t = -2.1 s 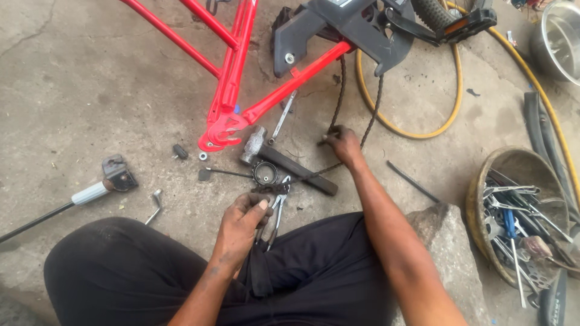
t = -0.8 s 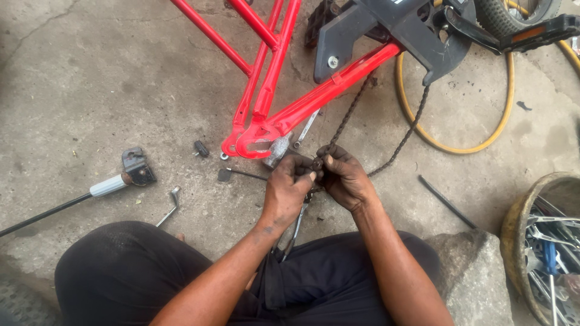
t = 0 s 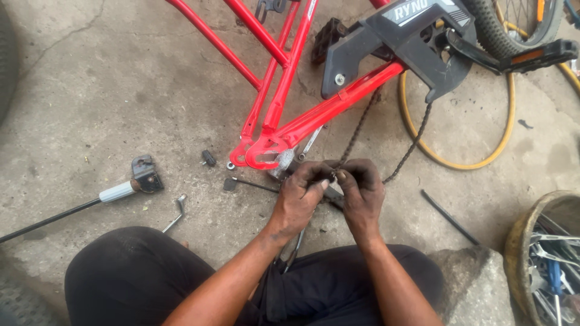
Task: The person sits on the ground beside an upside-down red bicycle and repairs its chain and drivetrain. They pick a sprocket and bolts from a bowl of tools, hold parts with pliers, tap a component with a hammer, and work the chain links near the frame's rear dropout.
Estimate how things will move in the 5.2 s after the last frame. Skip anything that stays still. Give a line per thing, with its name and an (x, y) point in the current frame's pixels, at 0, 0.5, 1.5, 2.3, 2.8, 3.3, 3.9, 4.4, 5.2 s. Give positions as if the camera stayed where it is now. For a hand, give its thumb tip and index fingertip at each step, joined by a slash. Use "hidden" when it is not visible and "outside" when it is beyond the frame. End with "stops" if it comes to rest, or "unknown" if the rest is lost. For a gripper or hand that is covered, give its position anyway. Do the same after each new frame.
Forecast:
dark bicycle chain: (349, 149) (368, 135) (348, 134) (374, 189) (376, 187) (376, 180) (354, 194) (360, 187) (369, 179)
left hand: (327, 181)/(331, 169) (352, 168)/(356, 157) (321, 166)/(322, 164) (283, 182)/(285, 179) (278, 184)/(278, 180) (286, 193)/(287, 191) (294, 189)/(293, 190) (288, 142)/(297, 141) (314, 158)/(319, 162)
right hand: (339, 174)/(345, 168) (357, 174)/(360, 166) (327, 171)/(327, 160) (328, 168)/(323, 163) (328, 167)/(324, 162) (331, 167)/(328, 163) (302, 192)/(300, 182) (311, 165)/(315, 133) (333, 150)/(324, 148)

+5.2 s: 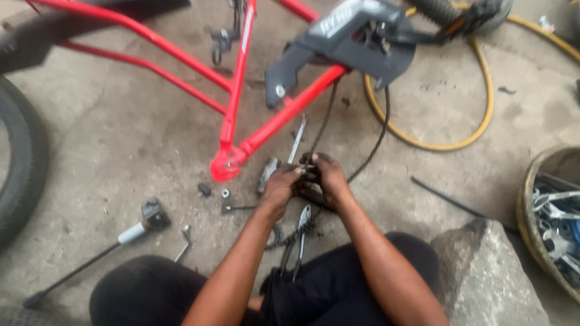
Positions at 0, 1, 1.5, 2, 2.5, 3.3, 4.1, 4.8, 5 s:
dark bicycle chain: (353, 176) (358, 173) (358, 176) (361, 175) (343, 188) (333, 159) (346, 160) (332, 167) (337, 167)
left hand: (298, 168)/(304, 170) (303, 186)/(305, 185) (312, 177)/(315, 183) (315, 157)/(309, 150) (301, 118)/(301, 124) (261, 125)/(264, 130) (329, 52)/(334, 61) (295, 84)/(302, 91) (290, 106)/(297, 112)
right hand: (314, 156)/(306, 158) (313, 157)/(312, 160) (308, 152)/(307, 154) (311, 152)/(309, 159) (344, 124)/(340, 116) (355, 91)/(354, 84) (360, 119)/(354, 115) (351, 118)/(343, 120) (363, 97)/(358, 96)

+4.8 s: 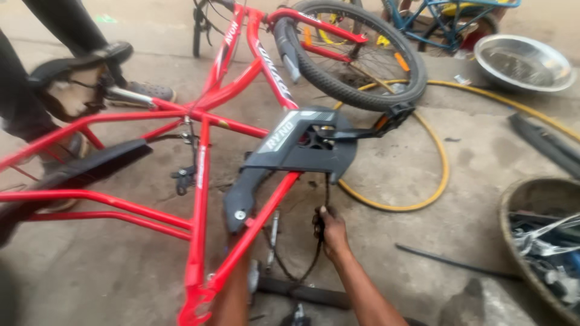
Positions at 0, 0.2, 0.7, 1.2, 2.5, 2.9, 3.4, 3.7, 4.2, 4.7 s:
dark bicycle chain: (315, 258) (320, 258) (336, 280) (360, 256) (362, 249) (362, 238) (359, 210) (359, 222) stops
dark-handled hammer: (295, 290) (295, 290) (295, 290) (295, 290) (287, 313) outside (352, 263) (327, 277) (323, 287) (324, 280)
left hand: (260, 187)/(268, 190) (260, 207)/(268, 211) (285, 256)/(283, 254) (299, 290)/(299, 293) (301, 269)/(306, 270) (302, 267)/(306, 269) (302, 266)/(306, 266) stops
right hand: (321, 204)/(315, 206) (326, 183)/(322, 182) (328, 228)/(326, 222) (352, 309)/(359, 308) (310, 318)/(310, 303) outside/(397, 301) (389, 277)/(393, 264) (364, 282)/(360, 267) (361, 284)/(364, 272) (359, 282)/(365, 268)

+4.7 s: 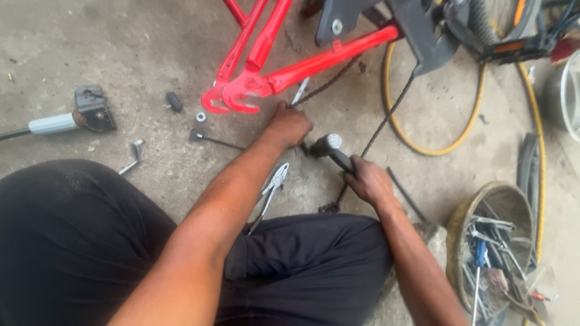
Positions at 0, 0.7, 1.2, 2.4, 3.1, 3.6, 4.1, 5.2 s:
dark bicycle chain: (377, 132) (377, 133) (377, 133) (377, 133) (377, 133) (377, 133) (377, 133) (321, 96)
dark-handled hammer: (337, 156) (364, 145) (366, 147) (366, 147) (365, 147) (364, 146) (368, 148) (373, 175)
dark sprocket ring: hidden hidden (276, 167) (313, 153) (311, 143) (311, 145) (314, 156) hidden
left hand: (300, 132)/(303, 134) (235, 177)/(236, 170) (273, 150)/(276, 152) (312, 156)/(307, 145) (306, 147)/(302, 136) (304, 149)/(301, 137) (303, 158)/(312, 149) (296, 147)/(294, 135)
right hand: (343, 174)/(353, 167) (356, 161)/(369, 161) (354, 162)/(368, 162) (354, 163)/(366, 162) (354, 163)/(366, 162) (354, 163)/(366, 163) (363, 166)/(372, 161) (348, 166)/(357, 164)

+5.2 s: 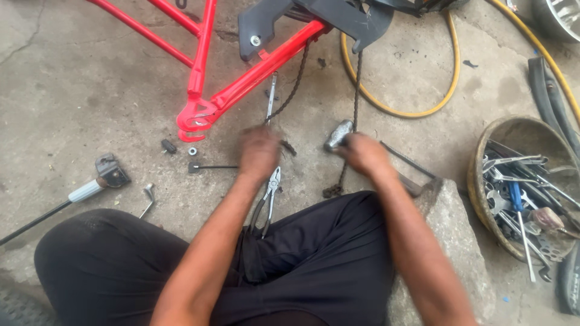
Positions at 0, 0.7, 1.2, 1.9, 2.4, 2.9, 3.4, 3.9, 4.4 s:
dark bicycle chain: (290, 100) (289, 102) (281, 97) (276, 92) (272, 89) (272, 89) (275, 89) stops
dark-handled hammer: (362, 152) (372, 160) stops
steel pliers: (270, 195) (270, 195) (270, 195) (308, 162) (294, 159) (279, 167) (275, 169) stops
left hand: (281, 150)/(277, 141) (301, 146)/(304, 145) (277, 147)/(280, 141) (265, 137)/(270, 132) (262, 131)/(268, 127) (262, 130)/(266, 124) (261, 126)/(265, 125) (260, 124)/(264, 126) (264, 129)/(270, 128)
right hand: (336, 151)/(346, 148) (311, 150)/(312, 141) (285, 159)/(291, 161) (316, 177)/(300, 168) (301, 184)/(311, 153) (281, 196)/(283, 187) (284, 212)/(262, 215) (302, 191)/(275, 189) (282, 220)/(259, 203)

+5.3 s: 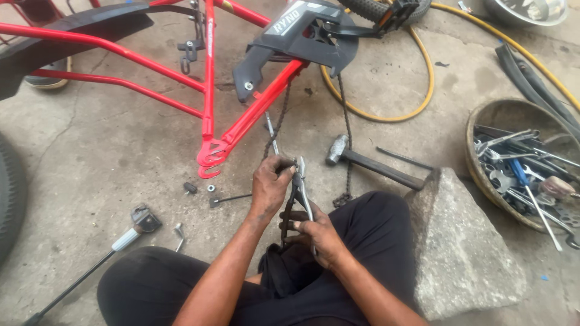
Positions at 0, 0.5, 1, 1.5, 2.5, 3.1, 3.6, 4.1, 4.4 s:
dark bicycle chain: (275, 136) (274, 139) (278, 136) hidden hidden hidden (266, 128) (264, 130) (269, 130)
steel pliers: (299, 192) (303, 190) (305, 189) (289, 193) hidden (300, 190) (308, 188) (306, 188) (307, 179)
left hand: (291, 170)/(291, 166) (293, 178)/(291, 171) (292, 175)/(292, 170) (277, 181)/(276, 177) unknown
right hand: (299, 226)/(295, 199) (297, 215)/(296, 200) (301, 218)/(294, 205) (283, 219)/(282, 212) (287, 193)/(287, 179) (292, 219)/(293, 224) (298, 221)/(288, 201) (300, 217)/(298, 203) (290, 205)/(294, 190)

